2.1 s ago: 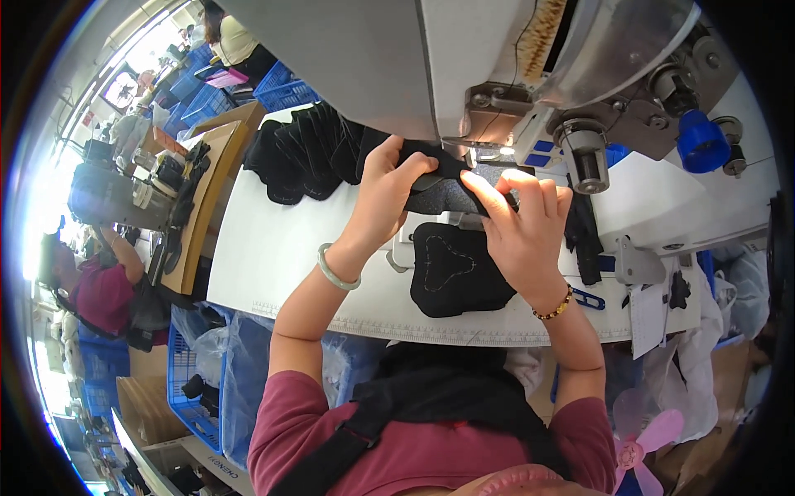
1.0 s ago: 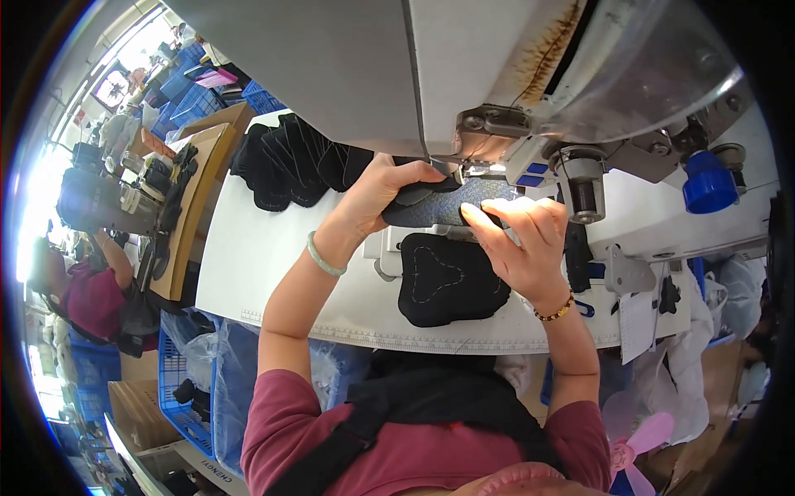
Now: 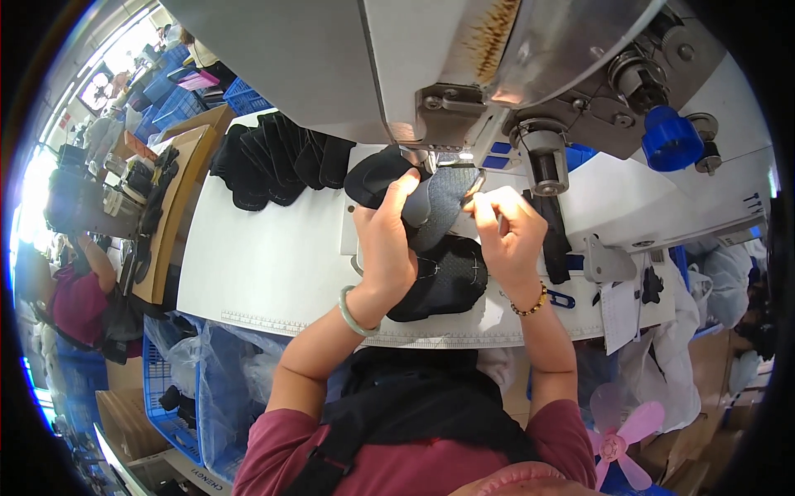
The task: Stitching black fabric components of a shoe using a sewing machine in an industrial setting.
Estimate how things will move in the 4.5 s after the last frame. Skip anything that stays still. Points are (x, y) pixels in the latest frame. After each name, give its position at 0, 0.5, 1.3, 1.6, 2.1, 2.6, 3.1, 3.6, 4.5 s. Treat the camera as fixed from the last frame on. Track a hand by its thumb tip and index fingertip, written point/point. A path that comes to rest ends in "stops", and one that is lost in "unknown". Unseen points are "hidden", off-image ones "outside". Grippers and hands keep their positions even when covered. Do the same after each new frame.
black shoe tongue piece with patch: (422, 198) (419, 195) (446, 204) (448, 200) (436, 200) (425, 184) (435, 182) (434, 181) (402, 201)
left hand: (411, 176)/(417, 172) (373, 212)/(367, 190) (421, 224)/(442, 208) (418, 218)/(439, 204) (408, 196)/(428, 181) (398, 175)/(414, 168) (405, 187)/(415, 175) (401, 188)/(419, 175) (387, 199)/(415, 176)
right hand: (474, 203)/(485, 213) (450, 204)/(452, 222) (486, 218)/(473, 205) (490, 217)/(474, 205) (473, 214)/(458, 202) (458, 207)/(447, 187) (442, 220)/(436, 204) (450, 213)/(445, 196) (462, 195)/(460, 173)

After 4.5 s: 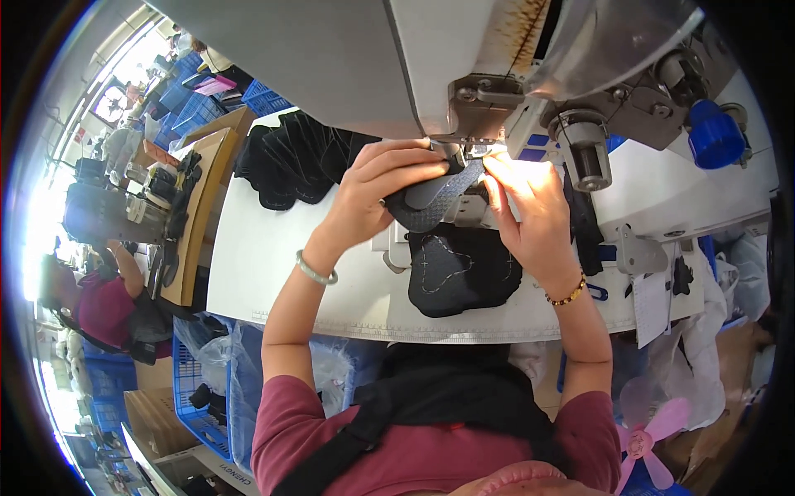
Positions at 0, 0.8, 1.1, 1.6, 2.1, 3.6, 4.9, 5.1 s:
black shoe tongue piece with patch: (431, 196) (440, 199) (428, 193) (428, 192) (422, 171) (424, 180) (439, 211) (443, 212)
left hand: (415, 195)/(443, 170) (412, 205)/(451, 179) (427, 217)/(461, 183) (451, 236)/(468, 205) (435, 210)/(455, 186) (425, 148)/(447, 144) (424, 166)/(436, 166) (424, 175)/(434, 175)
right hand: (492, 188)/(489, 166) (471, 223)/(470, 215) (483, 227)/(483, 215) (506, 226)/(503, 217) (496, 216)/(487, 206) (480, 204)/(470, 182) (484, 226)/(472, 213) (494, 227)/(476, 210)

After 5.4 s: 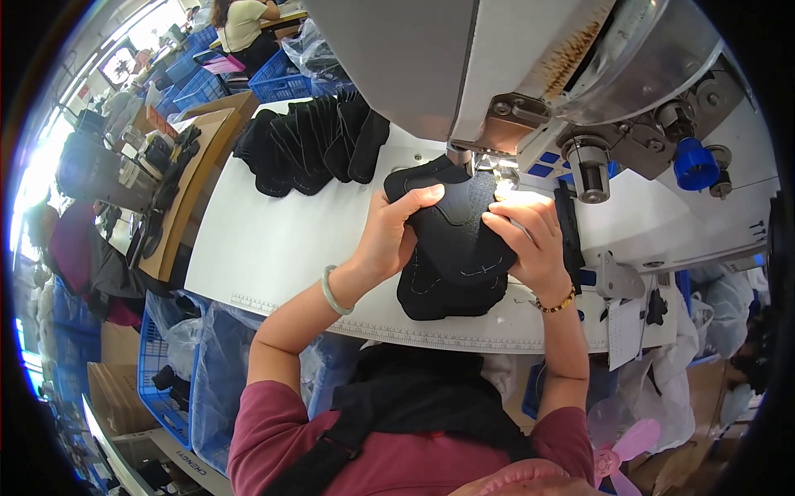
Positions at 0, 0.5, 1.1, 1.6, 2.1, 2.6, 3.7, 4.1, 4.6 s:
black shoe tongue piece with patch: (452, 218) (469, 211) (464, 210) (456, 198) (463, 193) (450, 188) stops
left hand: (437, 190)/(447, 186) (480, 220)/(477, 207) (465, 193)/(463, 175) (445, 172)/(451, 163) (451, 179)/(454, 172) (410, 133)/(437, 145) (444, 175)/(451, 172) (447, 182)/(451, 184) (414, 160)/(415, 156)
right hand: (490, 240)/(485, 218) (507, 229)/(511, 206) (510, 225)/(501, 207) (500, 220)/(491, 198) (501, 219)/(497, 203) (507, 213)/(502, 197) (525, 200)/(515, 186) (519, 189)/(521, 173) (564, 180)/(573, 169)

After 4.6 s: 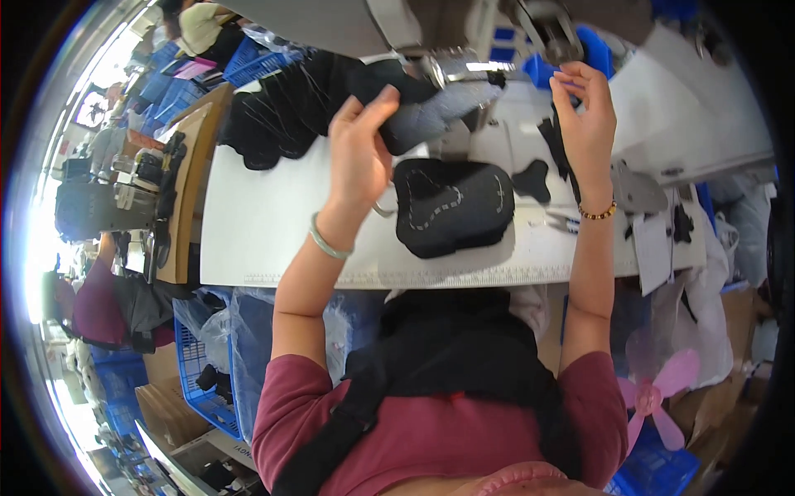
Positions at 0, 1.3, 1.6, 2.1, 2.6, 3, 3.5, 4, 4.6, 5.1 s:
black shoe tongue piece with patch: (425, 114) (275, 220) stops
black shoe tongue piece: (452, 206) (443, 175) (444, 166) (434, 166) (441, 153) (436, 117) (420, 111) (414, 110) (424, 119) (423, 118)
small black three-lobed patch: (532, 181) (451, 185) (446, 169) (441, 170) (422, 158) (424, 124) (412, 105) (410, 109) (421, 130) (419, 126)
left hand: (383, 95)/(383, 92) (453, 191)/(433, 164) (448, 177)/(437, 161) (441, 178)/(433, 162) (410, 157)/(409, 145) (409, 108)/(411, 95) (405, 84)/(411, 80) (419, 96)/(429, 86) (423, 104)/(432, 99) (433, 121)/(433, 112)
right hand: (554, 88)/(561, 75) (465, 214)/(461, 194) (462, 202)/(460, 181) (457, 201)/(457, 181) (486, 204)/(466, 176) (473, 154)/(457, 126) (465, 145)/(444, 107) (482, 140)/(457, 113) (506, 116)/(490, 102) (481, 118)/(493, 149)

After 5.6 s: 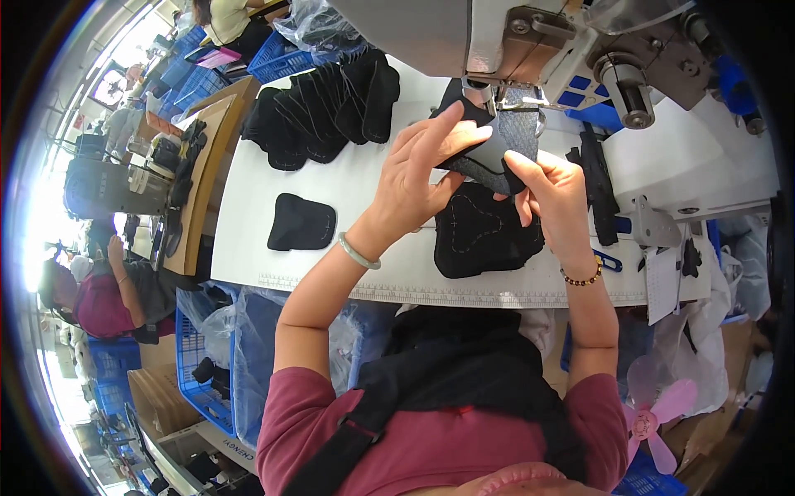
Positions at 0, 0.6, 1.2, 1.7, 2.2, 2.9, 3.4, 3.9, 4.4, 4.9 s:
black shoe tongue piece: (492, 143) (489, 150) (500, 149) (497, 147) (481, 141) (484, 129) (489, 125) (487, 129) (455, 148) (467, 152)
small black three-lobed patch: (487, 151) (485, 156) (505, 152) (505, 149) (484, 134) hidden hidden hidden (457, 145) (488, 161)
left hand: (459, 164)/(453, 99) (458, 160)/(459, 104) (477, 163)/(493, 151) (472, 158)/(492, 141) (457, 133)/(474, 123) (449, 128)/(466, 116) (456, 140)/(473, 125) (462, 151)/(473, 134) (422, 149)/(471, 119) (457, 175)/(482, 134)
right hand: (514, 157)/(507, 176) (525, 187)/(517, 172) (534, 179)/(529, 165) (532, 172)/(522, 157) (509, 167)/(502, 148) (492, 162)/(494, 145) (505, 154)/(507, 137) (515, 146)/(516, 130) (522, 148)/(524, 128) (515, 181)/(515, 168)

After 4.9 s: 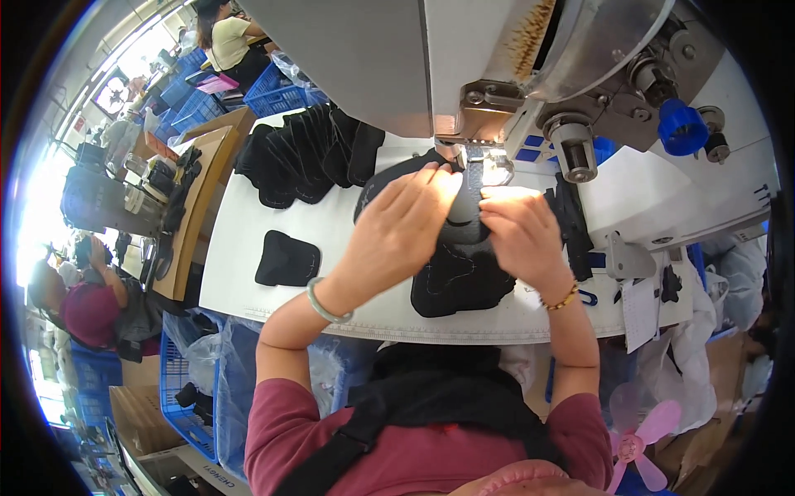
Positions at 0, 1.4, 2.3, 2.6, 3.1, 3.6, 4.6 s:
black shoe tongue piece: (441, 201) (451, 181) (430, 188) (427, 194) (438, 204) (449, 216) (459, 204)
small black three-lobed patch: (461, 208) hidden hidden hidden (425, 197) (432, 190) (429, 169)
left hand: (431, 222)/(455, 183) (429, 184)/(443, 169) (427, 151)/(444, 144) (428, 165)/(439, 150) (429, 178)/(441, 163) (441, 192)/(445, 177) (449, 177)/(446, 159)
right hand: (487, 226)/(486, 215) (475, 202)/(475, 186) (476, 205)/(474, 187) (471, 211)/(466, 192) (475, 226)/(465, 209) (493, 231)/(482, 213) (511, 216)/(500, 198)

